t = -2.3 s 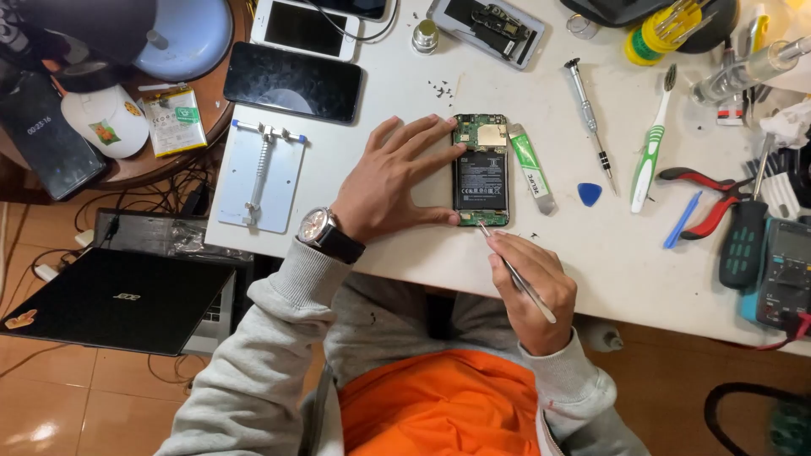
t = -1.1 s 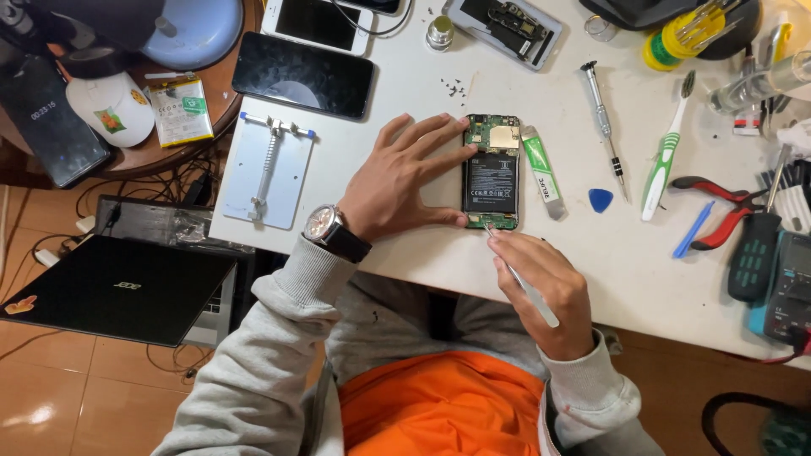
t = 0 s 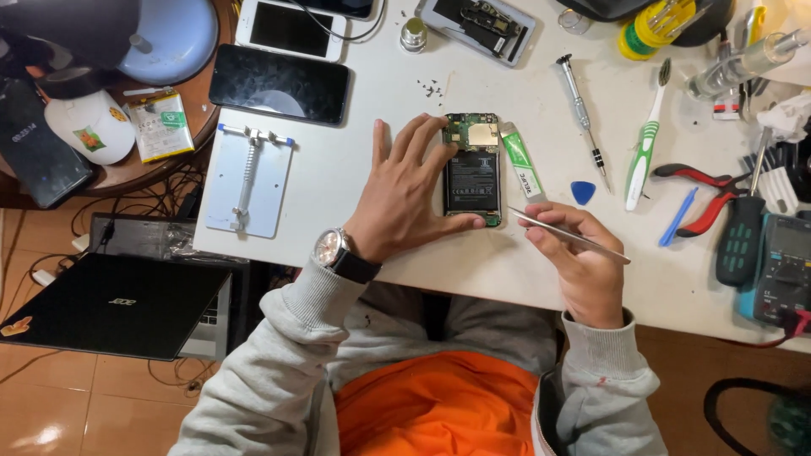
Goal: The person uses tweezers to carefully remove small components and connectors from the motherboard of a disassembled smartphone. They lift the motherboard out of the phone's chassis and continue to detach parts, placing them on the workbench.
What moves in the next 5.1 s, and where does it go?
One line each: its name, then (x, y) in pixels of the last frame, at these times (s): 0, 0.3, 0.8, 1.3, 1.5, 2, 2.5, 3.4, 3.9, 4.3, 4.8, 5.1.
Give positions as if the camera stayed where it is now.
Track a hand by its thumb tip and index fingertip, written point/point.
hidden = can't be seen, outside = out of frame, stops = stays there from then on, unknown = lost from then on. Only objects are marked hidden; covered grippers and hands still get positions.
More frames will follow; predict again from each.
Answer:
metal tweezers: (570, 236) (570, 230) (564, 201) (567, 199) (566, 193) (544, 168) (561, 183) (561, 232) (562, 237) stops
left hand: (483, 222)/(456, 151) (489, 206)/(454, 154) (488, 203)/(453, 155) (487, 205)/(452, 158) (487, 205)/(452, 156) (486, 205)/(453, 157) (489, 206)/(453, 158) (493, 206)/(451, 154) (452, 240)/(454, 147) (456, 233)/(455, 149) (463, 230)/(473, 163) (464, 229)/(474, 165)
right hand: (532, 229)/(539, 218) (539, 225)/(541, 211) (537, 203)/(540, 193) (526, 213)/(547, 192) (527, 210)/(546, 187) (518, 201)/(531, 169) (525, 207)/(552, 175) (517, 232)/(546, 223) (524, 235)/(554, 241) (524, 231)/(550, 234) (517, 232)/(539, 233) (518, 229)/(542, 230)

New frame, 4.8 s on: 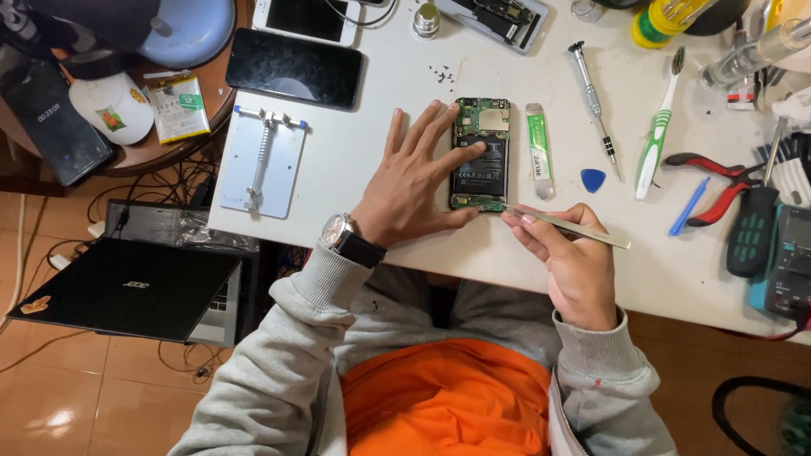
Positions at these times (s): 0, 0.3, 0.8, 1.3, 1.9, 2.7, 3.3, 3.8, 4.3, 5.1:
metal tweezers: (570, 227) (571, 223) (567, 226) (555, 255) (495, 201) (588, 143) (642, 101) (638, 96) (631, 90) (636, 75)
opened smartphone with exposed battery: (480, 156) (480, 156) (480, 156) (480, 156) (478, 154) (502, 66) (509, 12) (501, 10) (496, 18) (498, 21)
small green circuit board: (479, 203) (479, 203) (479, 203) (479, 203) (479, 203) (507, 115) (532, 31) (531, 22) (536, 29) (561, 42)
left hand: (471, 214)/(483, 148) (473, 214)/(483, 150) (471, 212)/(483, 136) (402, 138)/(423, 101) (389, 121)/(399, 93) (503, 80)/(492, 31) (517, 25)/outside (507, 27)/outside (506, 34)/outside (513, 42)/(515, 1)
right hand: (525, 217)/(548, 218) (526, 213)/(550, 215) (524, 217)/(547, 217) (520, 232)/(528, 225) (434, 210)/(491, 161) (573, 100)/(594, 69) (617, 58)/(585, 65) (582, 77)/(610, 71) (575, 74)/(591, 69) (575, 80)/(589, 73)

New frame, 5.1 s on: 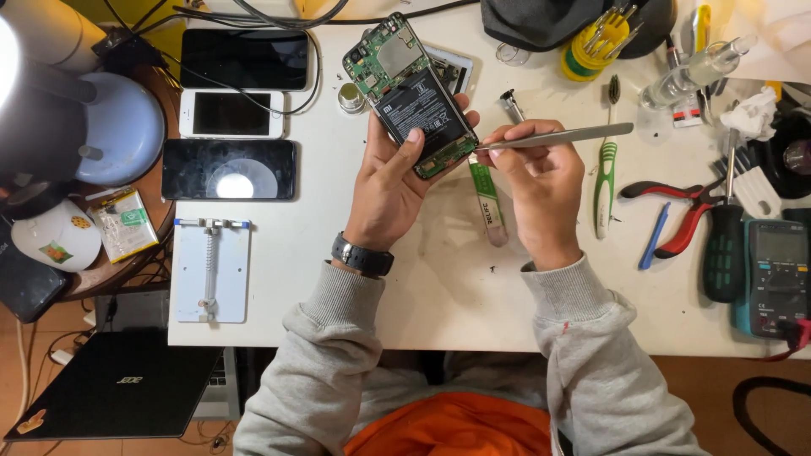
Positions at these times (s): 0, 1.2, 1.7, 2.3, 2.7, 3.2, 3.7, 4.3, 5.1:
metal tweezers: (555, 137) (555, 150) (555, 149) (548, 144) (544, 144) (547, 154) (553, 160) (550, 146) (532, 161)
right hand: (496, 148)/(509, 139) (496, 153)/(503, 150) (492, 151)/(503, 149) (493, 148)/(500, 145) (492, 153)/(496, 148) (481, 154)/(491, 148) (489, 148)/(499, 145) (490, 151)/(496, 149) (485, 153)/(484, 142)

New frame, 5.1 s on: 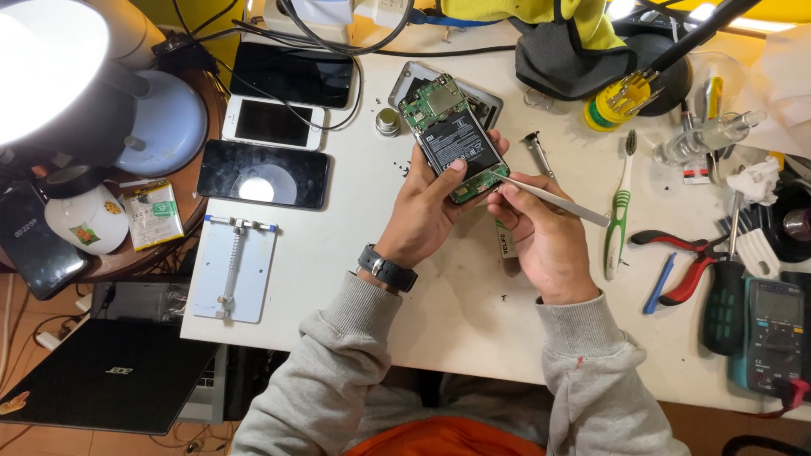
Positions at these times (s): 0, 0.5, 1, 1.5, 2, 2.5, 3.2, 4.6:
metal tweezers: (555, 200) (546, 202) (538, 202) (538, 203) (534, 200) (538, 207) (603, 186) (610, 193)
opened smartphone with exposed battery: (454, 139) (451, 139) (444, 130) (442, 133) (436, 129) (430, 125) (455, 141) (465, 150)
small green circuit board: (479, 182) (479, 179) (480, 175) (478, 174) (477, 172) (474, 173) (564, 146) (577, 148)
left hand: (466, 161)/(458, 126) (465, 162)/(455, 128) (466, 159)/(447, 120) (459, 155)/(440, 119) (457, 154)/(439, 117) (453, 153)/(436, 119) (446, 156)/(455, 124) (455, 164)/(475, 125)
right hand: (512, 187)/(510, 177) (508, 185)/(507, 179) (496, 190)/(502, 176) (516, 177)/(498, 174) (520, 181)/(500, 173) (513, 185)/(500, 177) (616, 166)/(590, 153) (609, 169)/(600, 155)

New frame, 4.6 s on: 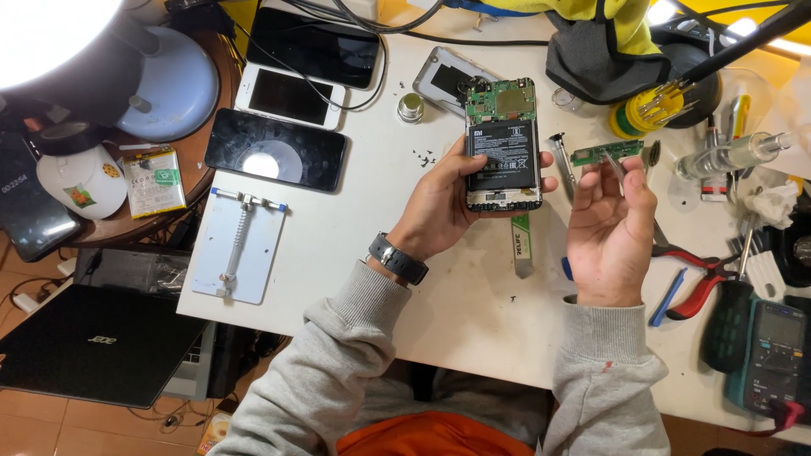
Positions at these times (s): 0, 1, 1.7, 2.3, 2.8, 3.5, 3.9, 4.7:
metal tweezers: (636, 203) (630, 201) (584, 233) (570, 233) (579, 222) (577, 229) (584, 237) (581, 240)
opened smartphone with exposed battery: (502, 144) (496, 203) (471, 246) stops
small green circuit board: (607, 153) (585, 152) (521, 184) (523, 174) (523, 162) (535, 175) (543, 179) (544, 181)
left hand: (488, 158)/(511, 119) (489, 215)/(482, 209) (477, 258)/(441, 240) (513, 187)/(512, 174) (492, 168)/(502, 158) (503, 172)/(511, 153) (504, 170)/(515, 156) (504, 168)/(517, 158)
right hand: (639, 178)/(629, 163) (637, 168)/(616, 160) (540, 195)/(536, 190) (549, 186)/(537, 181) (602, 200)/(575, 183) (567, 180)/(545, 184) (577, 187)/(557, 187) (573, 189)/(559, 185)

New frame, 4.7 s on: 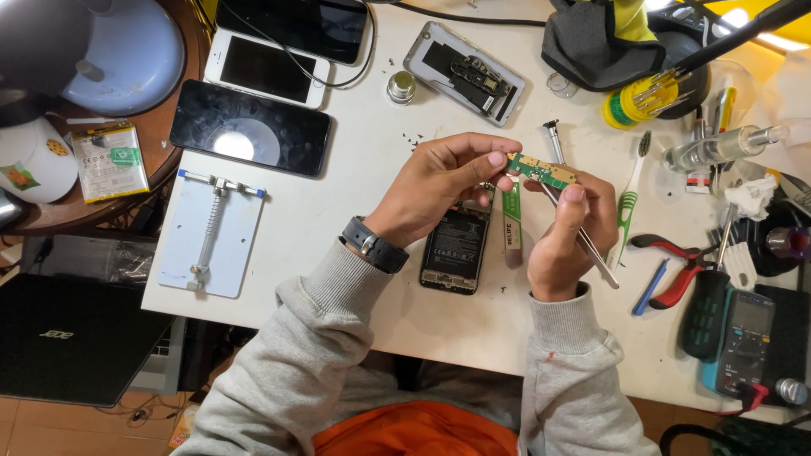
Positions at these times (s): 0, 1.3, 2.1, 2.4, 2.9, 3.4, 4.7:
metal tweezers: (582, 236) (508, 216) stops
small green circuit board: (542, 172) (500, 136) (508, 132) (504, 134) (487, 114) (493, 140) (475, 93)
left hand: (502, 158)/(515, 147) (490, 150)/(496, 130) (495, 159)/(501, 138) (495, 155)/(496, 144) (480, 139)/(479, 132) (501, 159)/(496, 154) (454, 113)/(447, 86)
right hand: (574, 181)/(557, 176) (525, 175)/(503, 165) (637, 188)/(677, 168) (700, 149)/(800, 144) (707, 149)/(794, 140) (502, 166)/(505, 156) (500, 104)/(496, 93)

